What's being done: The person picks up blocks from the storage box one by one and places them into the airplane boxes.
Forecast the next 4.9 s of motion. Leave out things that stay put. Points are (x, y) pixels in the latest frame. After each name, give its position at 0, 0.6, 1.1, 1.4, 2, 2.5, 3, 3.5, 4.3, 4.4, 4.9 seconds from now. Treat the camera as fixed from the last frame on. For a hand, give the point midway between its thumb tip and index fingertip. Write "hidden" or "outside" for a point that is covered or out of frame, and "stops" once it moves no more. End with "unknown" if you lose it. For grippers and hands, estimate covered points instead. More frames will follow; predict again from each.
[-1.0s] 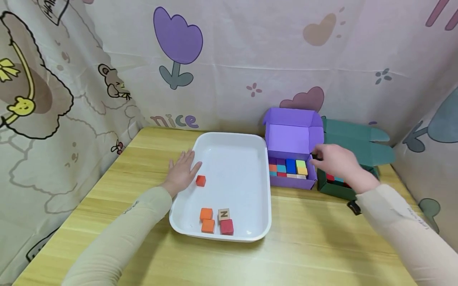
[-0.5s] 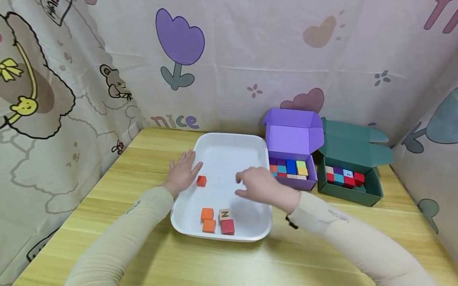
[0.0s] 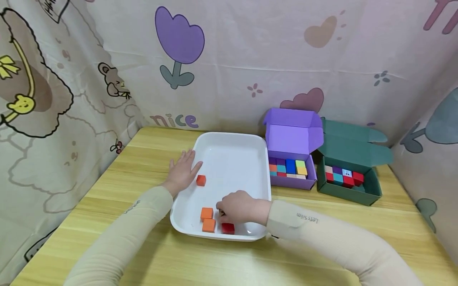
wooden letter block: (223, 214) (227, 213) (231, 211) (232, 212) (240, 199) (250, 188) (266, 181) (308, 172) (362, 176) (362, 178) (361, 180)
right hand: (218, 219) (227, 214) (228, 214) (231, 218) (237, 203) (247, 191) (262, 185) (305, 176) (360, 178) (363, 180) (359, 182)

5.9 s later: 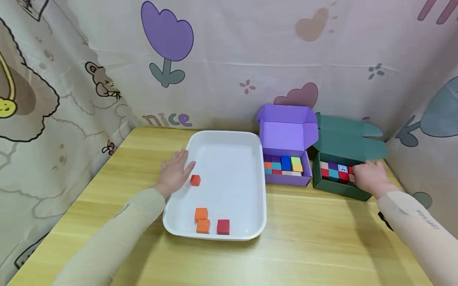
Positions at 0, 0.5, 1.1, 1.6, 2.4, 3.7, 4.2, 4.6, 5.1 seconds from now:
red block: (223, 227) (223, 227) (223, 227) (224, 229) (227, 228) (243, 193) (256, 185) (278, 174) (318, 166)
right hand: (354, 181) (329, 165) (235, 207) (217, 228) (220, 228) (239, 197) (253, 189) (275, 178) (317, 169)

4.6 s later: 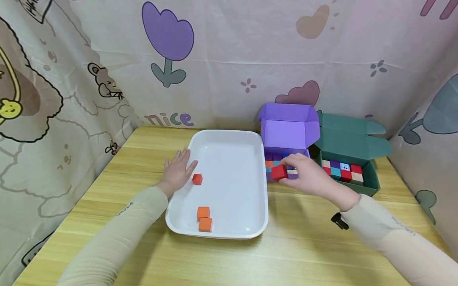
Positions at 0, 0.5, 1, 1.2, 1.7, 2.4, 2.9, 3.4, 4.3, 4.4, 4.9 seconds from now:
red block: (279, 172) (320, 164) (335, 168) (334, 171) (330, 173) (325, 174) (324, 174) hidden hidden hidden hidden
orange block: (203, 212) (203, 212) (203, 212) (203, 212) (203, 212) (203, 212) (203, 212) (203, 212) (204, 216) (205, 216) (212, 207)
right hand: (276, 176) (318, 167) (334, 171) (334, 173) (330, 176) (325, 180) (320, 173) (242, 177) (199, 216) (202, 215) (210, 207)

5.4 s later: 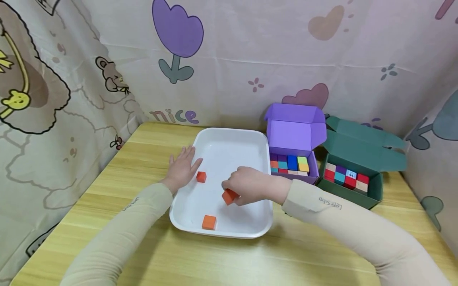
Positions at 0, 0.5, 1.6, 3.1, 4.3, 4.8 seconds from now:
orange block: (230, 196) (238, 189) (306, 167) (340, 181) (336, 180) (339, 183)
right hand: (227, 199) (236, 192) (303, 169) (339, 184) (344, 191) (335, 190)

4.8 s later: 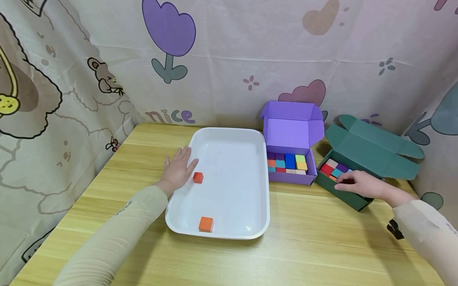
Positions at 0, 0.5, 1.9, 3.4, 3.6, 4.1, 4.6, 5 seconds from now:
orange block: (206, 224) (206, 224) (206, 224) (222, 213) (227, 210) (244, 200) (275, 186) (314, 178)
green cardboard box: (362, 166) (353, 162) stops
right hand: (333, 189) (342, 195) (206, 217) (220, 213) (226, 212) (244, 203) (274, 190) (313, 182)

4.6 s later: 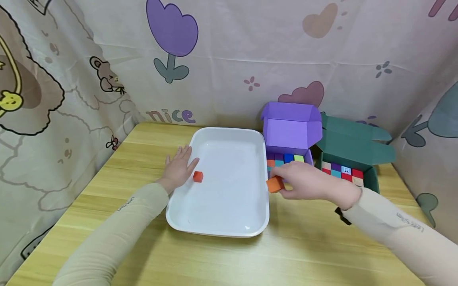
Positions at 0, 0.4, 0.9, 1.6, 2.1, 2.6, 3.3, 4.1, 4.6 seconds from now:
orange block: (275, 184) (312, 176) (347, 174) (350, 180) (348, 182) (347, 184) stops
right hand: (274, 188) (312, 180) (346, 178) (351, 184) (350, 186) (351, 186) (349, 189) (316, 146) (227, 132)

